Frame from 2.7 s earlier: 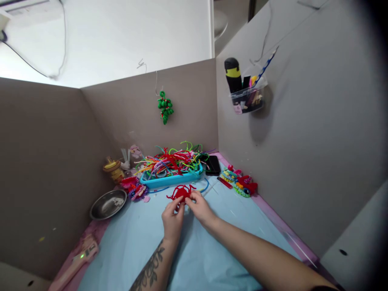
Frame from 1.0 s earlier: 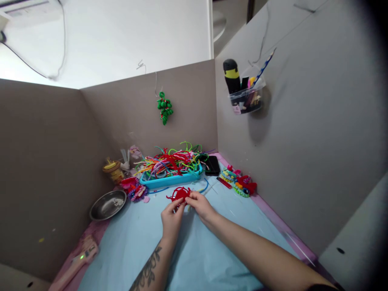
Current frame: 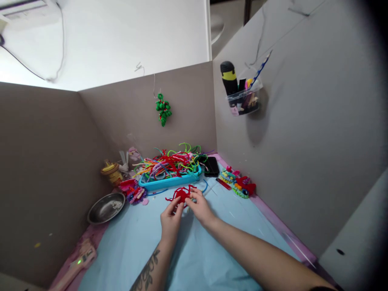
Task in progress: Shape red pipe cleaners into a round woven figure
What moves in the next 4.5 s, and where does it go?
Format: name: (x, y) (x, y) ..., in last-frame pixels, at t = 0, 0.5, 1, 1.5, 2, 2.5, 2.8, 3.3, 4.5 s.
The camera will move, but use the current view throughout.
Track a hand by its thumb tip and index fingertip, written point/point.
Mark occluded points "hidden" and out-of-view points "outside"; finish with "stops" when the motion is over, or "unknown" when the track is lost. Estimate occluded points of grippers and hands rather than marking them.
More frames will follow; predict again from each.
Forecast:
right hand: (186, 199)/(188, 202) (185, 201)/(186, 203) (194, 193)/(192, 191) (193, 195)/(192, 196) (188, 201)/(187, 201) (184, 205)/(184, 207) (185, 201)/(184, 204) (180, 211)/(179, 210) (183, 217)/(179, 217)

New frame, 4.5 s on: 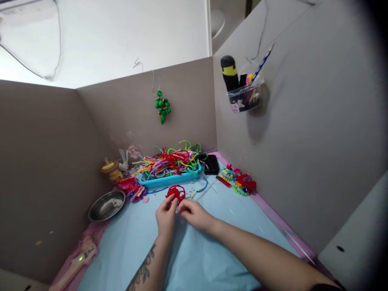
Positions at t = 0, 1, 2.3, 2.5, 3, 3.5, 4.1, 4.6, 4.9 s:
left hand: (178, 200)/(175, 195) (182, 201)/(180, 196) (179, 200)/(178, 196) (180, 200)/(179, 198) (177, 199)/(177, 194) (181, 202)/(181, 197) (180, 200)/(179, 193) (179, 200)/(182, 205) (179, 200)/(183, 206)
right hand: (183, 214)/(179, 215) (188, 198)/(186, 201) (182, 205)/(183, 210) (184, 203)/(184, 208) (189, 196)/(187, 194) (186, 197)/(189, 202) (189, 195)/(190, 199) (187, 197)/(189, 200) (187, 198)/(189, 201)

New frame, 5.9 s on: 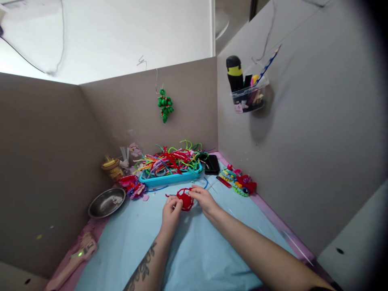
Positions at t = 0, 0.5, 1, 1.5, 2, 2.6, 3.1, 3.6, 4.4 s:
red woven pipe cleaner figure: (185, 199) (186, 199) (184, 194) (179, 196) (178, 195) (177, 195) (178, 195) stops
left hand: (182, 200)/(184, 207) (181, 199)/(184, 205) (185, 203)/(180, 192) (185, 203)/(182, 197) (184, 203)/(182, 198) (181, 201)/(179, 196) (180, 199)/(177, 195) (182, 200)/(180, 196) (183, 201)/(182, 197)
right hand: (189, 191)/(189, 195) (188, 192)/(188, 195) (190, 189)/(189, 195) (186, 195)/(185, 200) (185, 195)/(186, 201) (186, 194)/(186, 197) (189, 199)/(189, 200) (193, 198)/(191, 199) (189, 196)/(190, 196)

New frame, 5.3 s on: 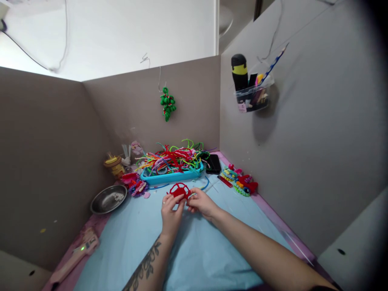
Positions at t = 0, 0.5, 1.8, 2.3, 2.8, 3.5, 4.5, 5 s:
left hand: (184, 200)/(184, 196) (181, 197)/(179, 192) (185, 200)/(184, 195) (186, 200)/(186, 196) (182, 199)/(182, 195) (181, 198)/(175, 187) (181, 199)/(176, 193) (182, 200)/(183, 200)
right hand: (186, 202)/(188, 194) (184, 206)/(182, 205) (189, 195)/(187, 197) (188, 195)/(189, 198) (189, 196)/(188, 200) (190, 192)/(190, 192) stops

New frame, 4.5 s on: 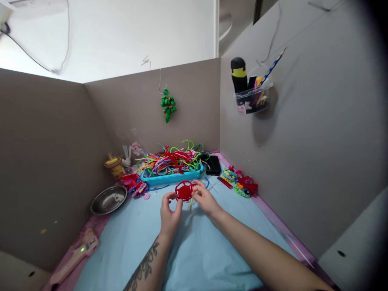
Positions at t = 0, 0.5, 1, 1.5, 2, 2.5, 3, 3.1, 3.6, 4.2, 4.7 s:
left hand: (181, 200)/(177, 194) (182, 201)/(184, 201) (182, 200)/(180, 197) (184, 200)/(183, 193) (183, 199)/(178, 195) (187, 202)/(181, 197) (185, 203)/(182, 199) (185, 203)/(182, 198) (185, 203)/(181, 198) (187, 203)/(183, 199) (186, 202)/(179, 191)
right hand: (191, 192)/(192, 194) (191, 192)/(191, 195) (193, 189)/(193, 192) (188, 195)/(188, 197) (191, 192)/(189, 191) (189, 199)/(185, 199) (190, 202)/(184, 204) (190, 201)/(184, 202) (192, 199)/(186, 201) (191, 196)/(189, 198) (192, 192)/(191, 196)

